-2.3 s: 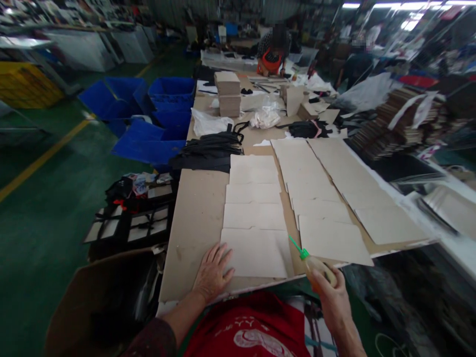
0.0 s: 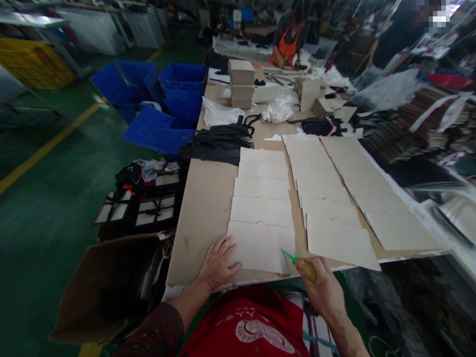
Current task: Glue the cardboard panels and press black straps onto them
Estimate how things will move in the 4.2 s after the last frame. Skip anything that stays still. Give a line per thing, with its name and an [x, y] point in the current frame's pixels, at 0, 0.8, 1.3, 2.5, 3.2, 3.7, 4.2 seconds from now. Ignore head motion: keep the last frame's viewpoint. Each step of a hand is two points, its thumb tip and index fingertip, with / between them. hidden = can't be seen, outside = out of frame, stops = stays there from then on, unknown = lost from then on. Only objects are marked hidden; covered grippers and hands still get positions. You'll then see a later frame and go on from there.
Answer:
glue bottle with green nozzle: [305, 268] [261, 255] [263, 256] [303, 233] [300, 227] [294, 224] [264, 223]
left hand: [237, 263]/[237, 248] [238, 267]/[233, 246] [238, 267]/[233, 246] [232, 225]/[236, 219] stops
right hand: [303, 269]/[302, 264] [258, 257]/[261, 251] [262, 258]/[262, 252] [298, 232]/[307, 230] [296, 227]/[302, 224] [291, 223]/[299, 221] [260, 224]/[266, 219]

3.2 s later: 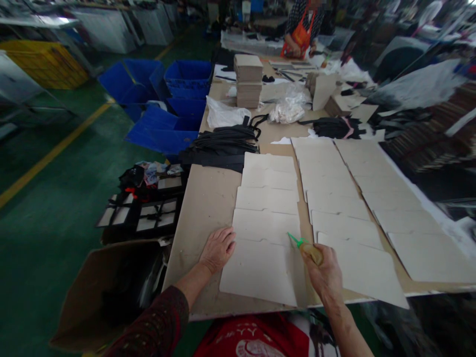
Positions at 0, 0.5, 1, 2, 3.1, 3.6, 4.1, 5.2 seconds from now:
glue bottle with green nozzle: [310, 252] [304, 247] [269, 244] [265, 240] [304, 217] [308, 216] [298, 210] [269, 208]
left hand: [233, 244]/[237, 236] [232, 243]/[237, 236] [233, 245]/[238, 236] [233, 245]/[236, 235] [237, 211]/[240, 207] stops
right hand: [306, 252]/[313, 247] [300, 247]/[310, 243] [264, 246]/[271, 238] [261, 241]/[267, 234] [300, 217]/[306, 213] [305, 216]/[309, 214] [292, 208]/[300, 207] [267, 209]/[269, 205]

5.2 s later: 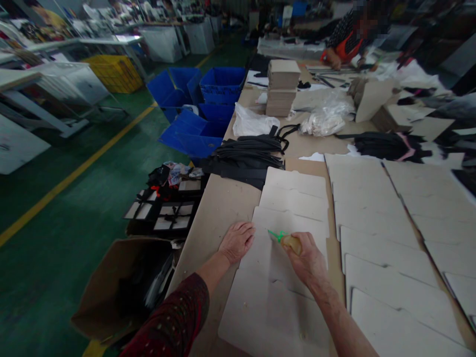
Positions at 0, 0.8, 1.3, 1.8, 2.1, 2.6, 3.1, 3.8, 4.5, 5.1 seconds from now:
glue bottle with green nozzle: [291, 243] [343, 233] [336, 230] [340, 225] [335, 223] [298, 213] [290, 209] [299, 204] [318, 199] [334, 195]
left hand: [252, 238]/[257, 231] [257, 213]/[262, 207] [259, 211]/[265, 206] [259, 211]/[265, 207] [259, 211]/[266, 207] [259, 212]/[265, 207] [258, 213]/[265, 208] [259, 212]/[264, 207] [263, 195]/[269, 189] [262, 195]/[269, 189]
right hand: [288, 244]/[291, 238] [338, 229]/[348, 229] [332, 227]/[339, 225] [336, 225]/[341, 222] [331, 222]/[337, 219] [294, 214]/[299, 208] [289, 210]/[290, 205] [296, 201]/[303, 201] unknown

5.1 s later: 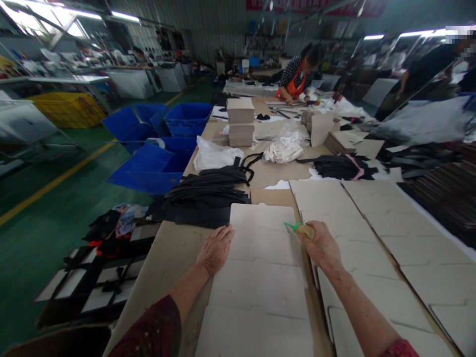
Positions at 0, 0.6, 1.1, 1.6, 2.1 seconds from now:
glue bottle with green nozzle: [305, 232] [296, 230] [265, 231] [262, 228] [263, 227]
right hand: [303, 232]/[306, 228] [289, 230]/[296, 224] [262, 233]/[265, 226] [261, 229]/[262, 223] [260, 227]/[266, 221]

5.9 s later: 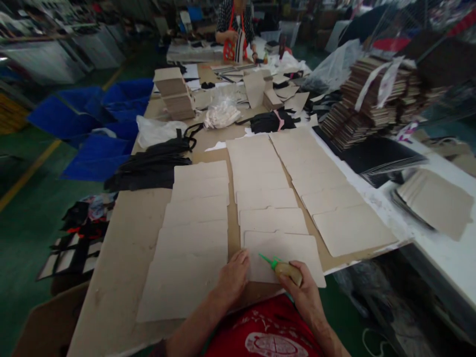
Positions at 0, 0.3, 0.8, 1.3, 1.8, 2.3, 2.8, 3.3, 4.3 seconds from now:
glue bottle with green nozzle: [288, 273] [285, 271] [289, 272] [284, 274] [286, 273] [283, 268] [337, 283] [330, 279] [326, 254]
left hand: [242, 281]/[252, 262] [243, 278]/[250, 261] [248, 286]/[251, 272] [246, 275]/[250, 264] [247, 275]/[250, 264] [247, 276]/[250, 262] [245, 274]/[250, 250] [245, 274]/[248, 249] [244, 274]/[249, 246]
right hand: [284, 274]/[290, 264] [281, 273]/[287, 263] [285, 275]/[290, 265] [282, 276]/[285, 266] [284, 276]/[284, 268] [280, 270]/[285, 261] [331, 281]/[341, 278] [325, 278]/[332, 273] [322, 253]/[329, 249]

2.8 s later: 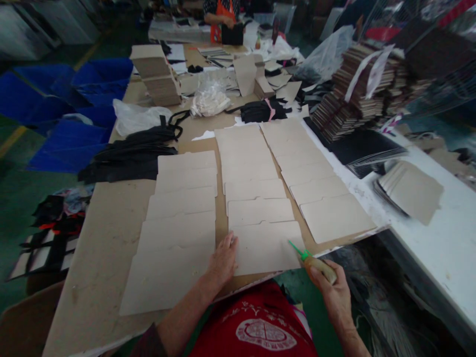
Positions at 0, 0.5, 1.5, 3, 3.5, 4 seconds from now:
glue bottle with green nozzle: [319, 269] [313, 265] [310, 242] [297, 216] [267, 221] [265, 220]
left hand: [231, 265]/[238, 241] [232, 265]/[236, 240] [231, 265]/[236, 237] [232, 264]/[238, 236] [237, 245]/[237, 230] [235, 237]/[237, 235]
right hand: [313, 267]/[323, 264] [308, 264]/[315, 259] [306, 241]/[314, 237] [293, 217]/[294, 211] [266, 222]/[265, 215] [265, 222]/[263, 217]

